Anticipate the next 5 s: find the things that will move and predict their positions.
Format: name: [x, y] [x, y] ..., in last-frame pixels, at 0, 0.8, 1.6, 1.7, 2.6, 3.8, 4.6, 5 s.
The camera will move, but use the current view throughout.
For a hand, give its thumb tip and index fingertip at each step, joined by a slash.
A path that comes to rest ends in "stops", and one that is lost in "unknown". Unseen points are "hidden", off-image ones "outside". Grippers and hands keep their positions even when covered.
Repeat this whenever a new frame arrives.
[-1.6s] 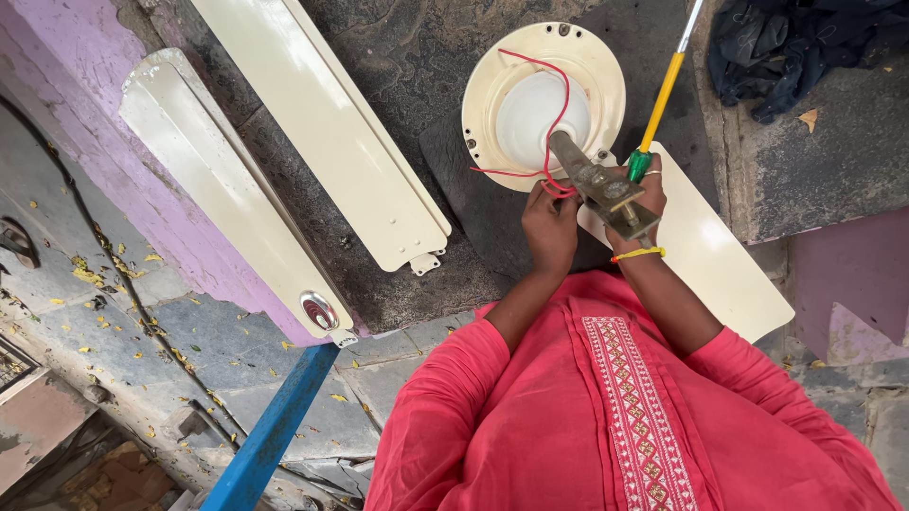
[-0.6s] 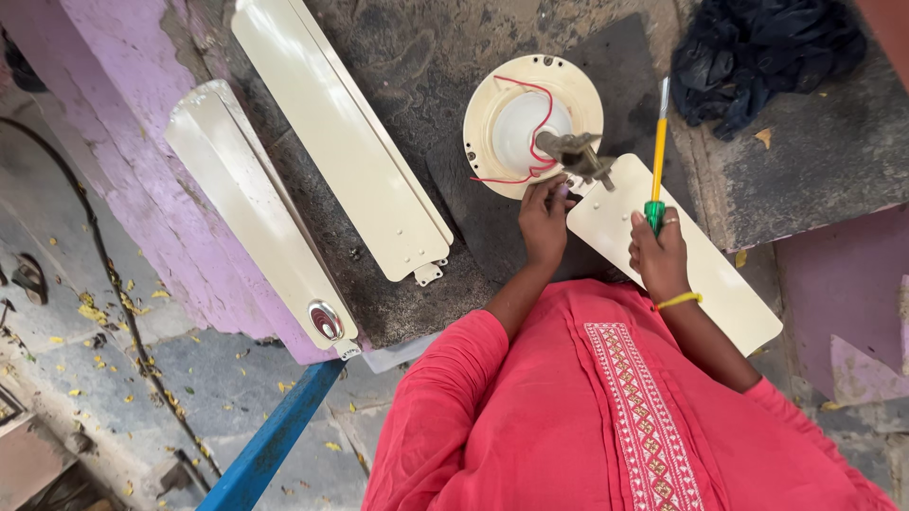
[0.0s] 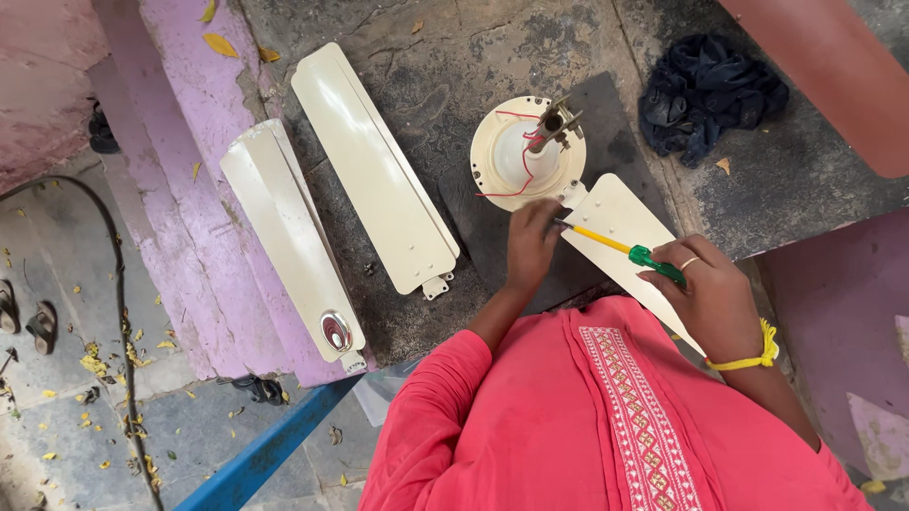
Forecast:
green and yellow screwdriver: [625, 250] [598, 190] [583, 177] [582, 177] [574, 182] stops
cream fan motor with downrod: [527, 153] [526, 135] [525, 130] stops
left hand: [558, 229]/[556, 203] [561, 184]/[554, 172] [558, 179]/[555, 171] stops
right hand: [643, 276]/[658, 257] [617, 202]/[634, 174] [594, 186]/[605, 160] [592, 186]/[600, 159] [580, 206]/[581, 166] [582, 202]/[601, 173] [585, 202]/[584, 172] [588, 207]/[580, 177]

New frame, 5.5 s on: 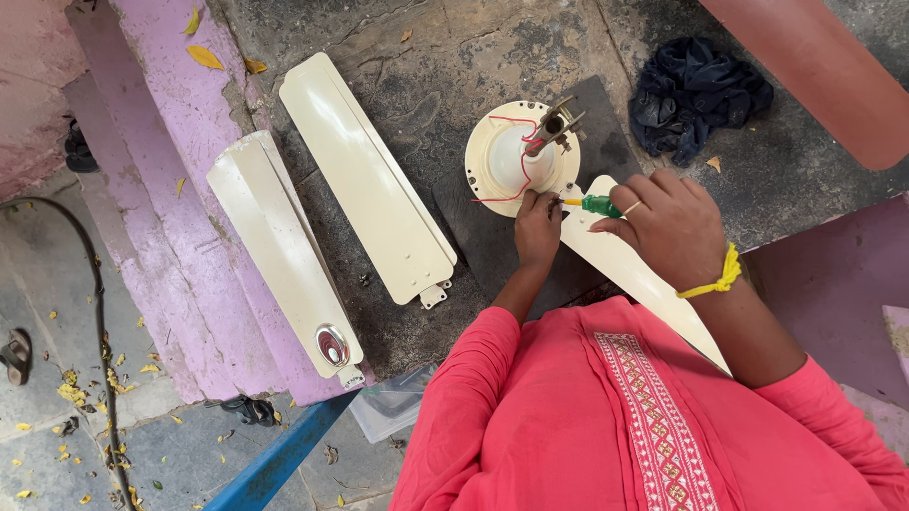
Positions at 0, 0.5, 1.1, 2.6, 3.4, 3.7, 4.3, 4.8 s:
right hand: [592, 226]/[617, 200] [622, 225]/[602, 207] [593, 230]/[617, 202] [592, 241]/[619, 208] [616, 223]/[594, 201] [605, 225]/[613, 203] [599, 235]/[600, 217] [600, 199]/[634, 192]

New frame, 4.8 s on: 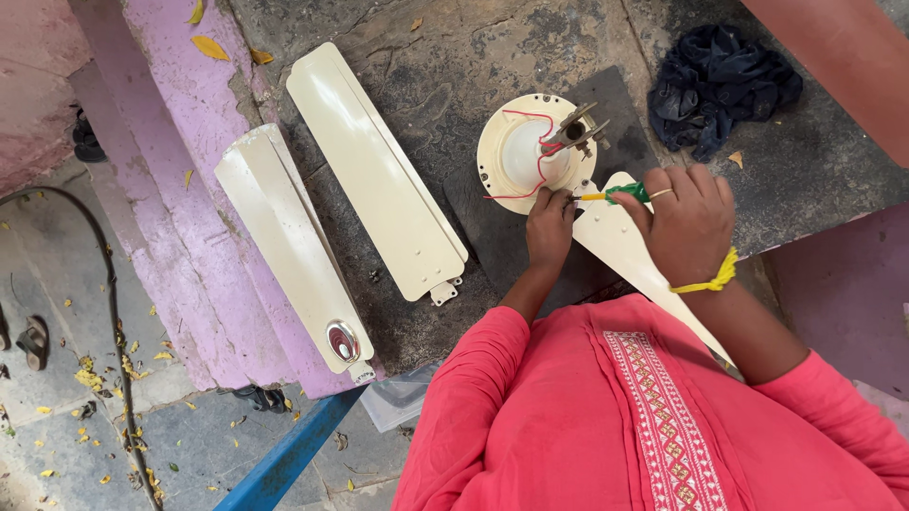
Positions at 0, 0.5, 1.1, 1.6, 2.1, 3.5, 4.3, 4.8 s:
green and yellow screwdriver: [608, 196] [603, 206] [597, 210] [599, 213] [601, 208] [639, 214] [480, 251] [480, 251]
cream fan motor with downrod: [537, 153] [535, 156] [536, 156] [536, 160] [537, 162] [535, 162] [544, 173] [543, 175]
cream fan blade: [650, 273] [668, 279] [627, 254] [648, 280] [691, 280] [673, 271] [690, 298] [762, 264]
left hand: [573, 206]/[567, 194] [572, 206]/[567, 197] [572, 207]/[568, 198] [573, 212]/[568, 200] [575, 215]/[569, 202] [550, 217]/[531, 201] [563, 204]/[511, 153] [548, 155]/[546, 144]
right hand: [613, 196]/[648, 189] [646, 222]/[623, 210] [600, 225]/[618, 208] [613, 231]/[615, 205] [605, 220]/[626, 203] [683, 229]/[706, 219] [608, 297]/[602, 251] [659, 267]/[633, 240]

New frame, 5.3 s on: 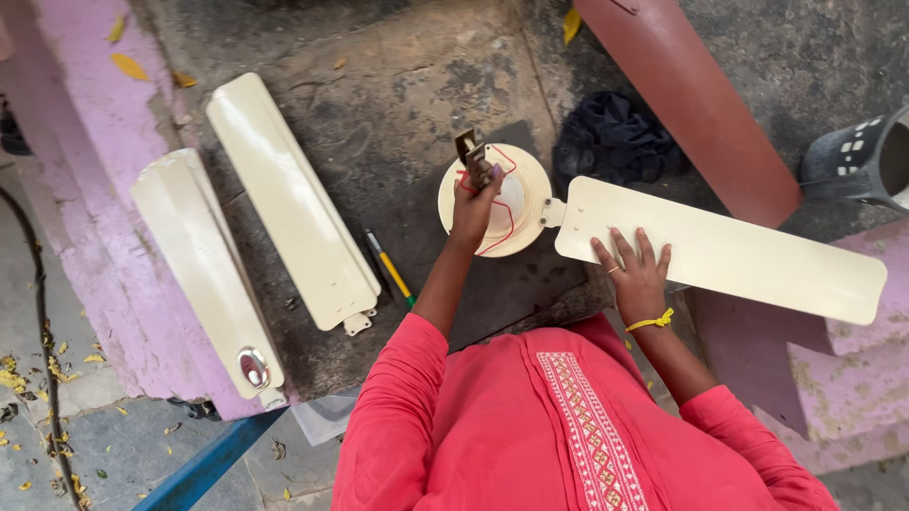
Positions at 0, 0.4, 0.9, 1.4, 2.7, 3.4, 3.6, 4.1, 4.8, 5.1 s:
green and yellow screwdriver: [393, 273] [393, 273] [393, 273] [393, 273] [393, 273] [393, 273] [393, 273] [393, 273] [406, 267] [458, 288]
cream fan motor with downrod: [496, 200] [528, 155] [542, 111] [538, 98] [538, 133] [496, 155] [459, 174] [450, 180] stops
cream fan blade: [716, 251] [723, 209] [736, 105] [700, 83] [708, 188] [680, 236] [633, 258] [612, 248] [605, 256] [586, 245]
brown ceiling fan: [686, 99] [686, 99] [671, 50] [659, 55] [692, 130] stops
left hand: [499, 172]/[499, 182] [537, 157]/[538, 138] [557, 131]/[536, 110] [545, 129]/[526, 110] [571, 175]/[514, 162] [504, 156]/[494, 157] [469, 175]/[459, 176] [469, 208]/[434, 183] [422, 275]/[405, 265] [462, 293]/[453, 279]
right hand: [623, 268]/[595, 240] [630, 237]/[613, 206] [579, 75]/[596, 28] [582, 99]/[596, 64] [618, 219]/[605, 192] [584, 245]/[558, 221] [544, 264]/[519, 240] [501, 270]/[503, 230] [503, 223]/[505, 216] [494, 303]/[486, 284]

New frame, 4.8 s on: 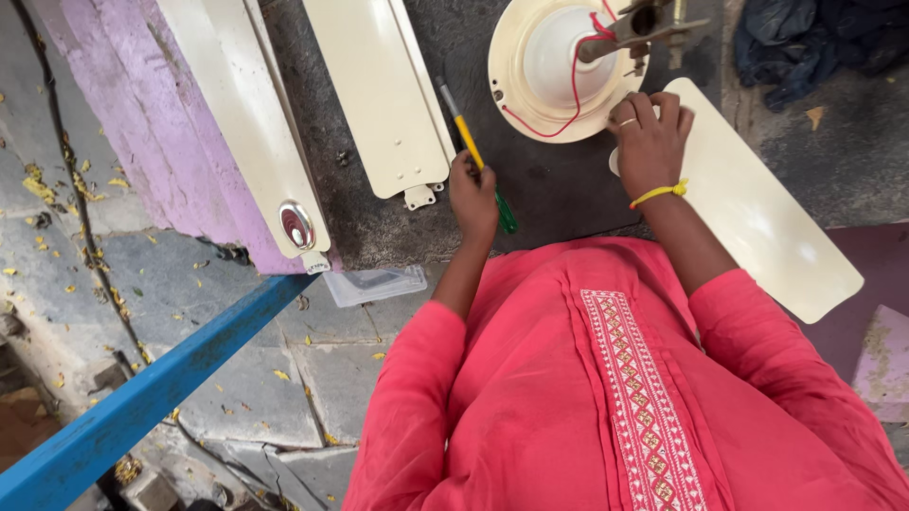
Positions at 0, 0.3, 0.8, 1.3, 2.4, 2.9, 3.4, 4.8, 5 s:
green and yellow screwdriver: [473, 153] [540, 202] [754, 184] [705, 109] [702, 84] [679, 78] [686, 78] [703, 61] [702, 66]
cream fan motor with downrod: [567, 61] [567, 61] [567, 61] [547, 52] [555, 38] [553, 41] [563, 44] stops
cream fan blade: [739, 202] [723, 186] [723, 186] [696, 183] [704, 174] [698, 175] [721, 184] stops
left hand: [489, 166]/[470, 149] [543, 208]/[534, 188] [638, 159]/[652, 147] [581, 140]/[592, 112] [585, 135]/[611, 89] [589, 128]/[611, 83] [645, 86]/[646, 75] [670, 75]/[675, 53] [670, 73]/[674, 54]
right hand: [612, 124]/[617, 114] [576, 225]/[571, 199] [843, 212]/[875, 187] [721, 147]/[780, 119] [721, 106]/[768, 85] [702, 90]/[719, 71] [693, 106]/[709, 56] [712, 75]/[738, 43] [731, 82]/[732, 49]

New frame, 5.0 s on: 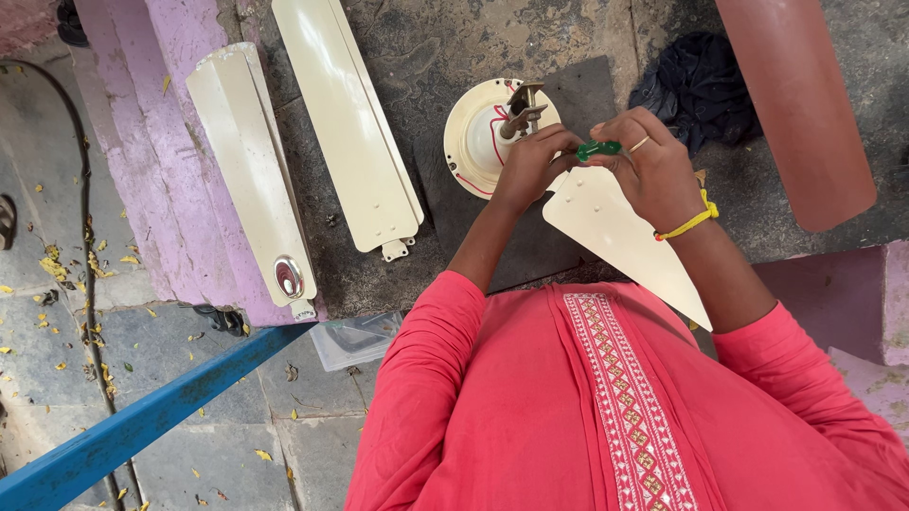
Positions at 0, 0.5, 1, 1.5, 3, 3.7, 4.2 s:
right hand: [606, 156]/[599, 134] [606, 164]/[589, 159] [600, 154]/[595, 130] [592, 150]/[604, 124] [590, 159]/[593, 133] [601, 158]/[595, 138] [597, 152]/[602, 129]

